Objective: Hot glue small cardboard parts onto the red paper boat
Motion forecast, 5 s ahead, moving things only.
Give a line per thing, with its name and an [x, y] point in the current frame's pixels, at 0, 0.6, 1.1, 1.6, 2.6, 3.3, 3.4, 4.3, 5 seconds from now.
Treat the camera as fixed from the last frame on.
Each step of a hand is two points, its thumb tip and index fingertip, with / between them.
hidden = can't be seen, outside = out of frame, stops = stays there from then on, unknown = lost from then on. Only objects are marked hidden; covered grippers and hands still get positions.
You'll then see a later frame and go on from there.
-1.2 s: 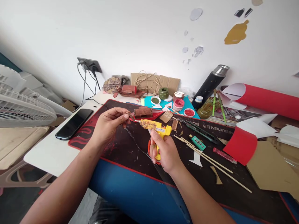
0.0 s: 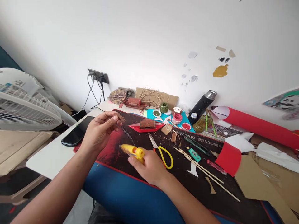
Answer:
yellow hot glue gun: [134, 152] [114, 153] [119, 158] stops
red paper boat with cardboard cabin: [147, 126] [147, 126] [147, 126] [147, 126] [147, 126] [148, 125] [148, 125] [153, 127] [153, 127]
small cardboard strip: [121, 118] [116, 121] [134, 127] [157, 133] [169, 129] [164, 131] [163, 131] [165, 130] [165, 130]
left hand: [120, 117]/[117, 116] [114, 121]/[112, 120] [134, 130]/[131, 129] [159, 137]/[153, 137] [142, 129]/[137, 112] [144, 132]/[145, 114] [144, 132]/[145, 115] [152, 129]/[150, 121] [152, 127]/[150, 123]
right hand: [128, 158]/[131, 162] [113, 159]/[120, 150] [131, 143]/[131, 144] [160, 134]/[156, 137] [170, 130]/[170, 136] [164, 131]/[166, 135] [164, 131]/[165, 135] [166, 131]/[168, 135] [167, 130]/[168, 134]

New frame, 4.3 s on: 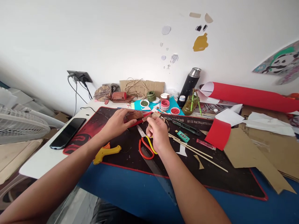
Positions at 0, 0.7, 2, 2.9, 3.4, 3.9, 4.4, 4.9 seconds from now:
left hand: [136, 120]/[134, 112] [136, 118]/[135, 114] [136, 119]/[135, 113] [133, 124]/[138, 110] [133, 125]/[142, 112] stops
right hand: [146, 117]/[150, 122] [147, 117]/[150, 121] [145, 119]/[149, 122] [144, 121]/[147, 125] stops

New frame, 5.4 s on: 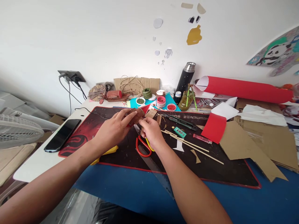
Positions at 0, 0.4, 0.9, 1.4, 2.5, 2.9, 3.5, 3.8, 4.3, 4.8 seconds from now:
red paper boat with cardboard cabin: [138, 115] [137, 117] [134, 120] [133, 123] [131, 124] stops
small cardboard strip: hidden hidden [139, 115] hidden [133, 119] [132, 120] stops
left hand: [129, 124]/[137, 112] [131, 125]/[137, 112] [131, 127]/[135, 112] [130, 129]/[137, 114] [128, 129]/[137, 116] [127, 130]/[136, 117] [128, 131]/[137, 118] [127, 131]/[137, 118] [126, 131]/[136, 118] [125, 131]/[134, 118]
right hand: [137, 120]/[142, 124] [136, 118]/[141, 124] [141, 113]/[144, 119] unknown

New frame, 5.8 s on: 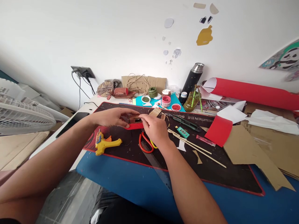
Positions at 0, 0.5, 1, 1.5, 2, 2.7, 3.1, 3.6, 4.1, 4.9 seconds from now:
red paper boat with cardboard cabin: [135, 121] [134, 121] [134, 121] [137, 118] [137, 117] [140, 114] [141, 112] stops
left hand: [129, 127]/[140, 115] [129, 126]/[140, 115] [130, 125]/[139, 113] [129, 123]/[139, 110] [130, 122]/[139, 108] [135, 119]/[141, 105] [139, 119]/[143, 105] [141, 119]/[144, 104] [141, 119]/[144, 104] [138, 117]/[140, 100]
right hand: [143, 118]/[137, 116] [142, 119]/[136, 117] [142, 119]/[136, 117] [148, 112]/[144, 112] [148, 112]/[145, 113] [146, 110]/[148, 116] [145, 109]/[149, 120] stops

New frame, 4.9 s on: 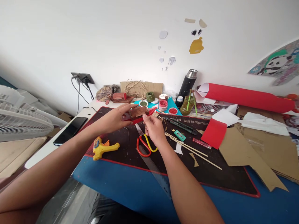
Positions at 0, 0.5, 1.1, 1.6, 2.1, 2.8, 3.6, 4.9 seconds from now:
red paper boat with cardboard cabin: [139, 114] [138, 112] [144, 111] [150, 115] [152, 115] [153, 116] [152, 116] [145, 111]
left hand: [135, 122]/[138, 105] [134, 119]/[135, 99] [142, 120]/[139, 95] [132, 102]/[131, 92] [138, 119]/[139, 98] [140, 122]/[140, 96] [140, 121]/[140, 98] [139, 116]/[136, 105]
right hand: [142, 113]/[145, 124] [144, 112]/[147, 122] [152, 108]/[145, 116] [156, 107]/[146, 116] [153, 110]/[146, 119] [152, 112]/[145, 121] [152, 111]/[145, 121] [149, 109]/[149, 122]

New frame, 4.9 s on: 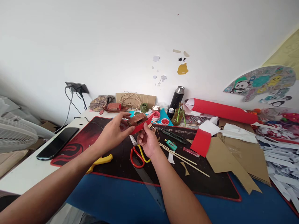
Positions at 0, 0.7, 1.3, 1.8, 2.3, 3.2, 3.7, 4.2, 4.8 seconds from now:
red paper boat with cardboard cabin: [140, 122] [137, 121] [133, 121] [129, 121] [127, 124] [125, 124] [125, 125] [124, 124] [122, 125]
left hand: [134, 127]/[131, 116] [131, 125]/[130, 116] [129, 127]/[129, 112] [125, 126]/[124, 110] [123, 128]/[121, 117] [123, 130]/[120, 120] [121, 131]/[120, 120] [121, 131]/[119, 120] [112, 124]/[109, 119]
right hand: [144, 121]/[143, 132] [140, 124]/[142, 133] [133, 128]/[136, 129] [133, 129]/[133, 129] [137, 126]/[136, 127] stops

